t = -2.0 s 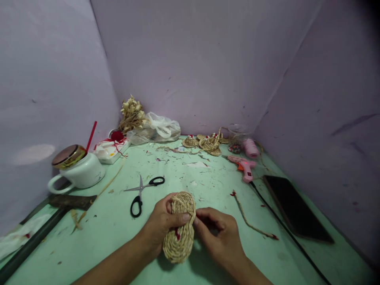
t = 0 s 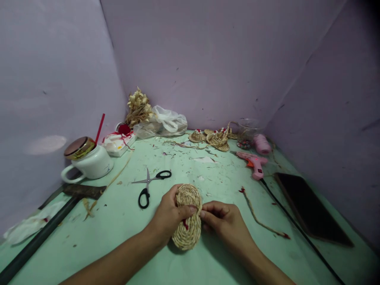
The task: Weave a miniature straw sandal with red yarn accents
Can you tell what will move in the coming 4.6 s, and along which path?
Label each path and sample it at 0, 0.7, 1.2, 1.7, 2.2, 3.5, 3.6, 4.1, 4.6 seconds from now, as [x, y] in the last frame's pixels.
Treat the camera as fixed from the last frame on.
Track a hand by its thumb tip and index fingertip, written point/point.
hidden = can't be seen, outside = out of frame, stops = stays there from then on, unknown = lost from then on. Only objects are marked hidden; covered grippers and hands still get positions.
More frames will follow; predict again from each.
woven straw sandal with red yarn accent: [187, 218] [190, 222] [197, 243] [192, 250] [199, 232] [199, 224] [200, 224] [207, 223] [201, 237]
black-handled scissors: [150, 184] [150, 184] [150, 184] [150, 184] [150, 184] [152, 168] [156, 174] [174, 206] [186, 203]
left hand: [195, 210]/[192, 192] [201, 218]/[199, 196] [189, 200]/[189, 189] [203, 232]/[199, 228] [145, 176]/[145, 178] [160, 169]/[162, 162] [167, 173]/[165, 167] [174, 202]/[185, 193] [179, 206]/[187, 203]
right hand: [197, 212]/[196, 215] [206, 202]/[203, 208] [213, 221]/[210, 221] [207, 229]/[205, 229] [209, 213]/[209, 210] [209, 207]/[207, 203] [208, 206]/[207, 203] [210, 204]/[208, 201] [204, 217]/[202, 201]

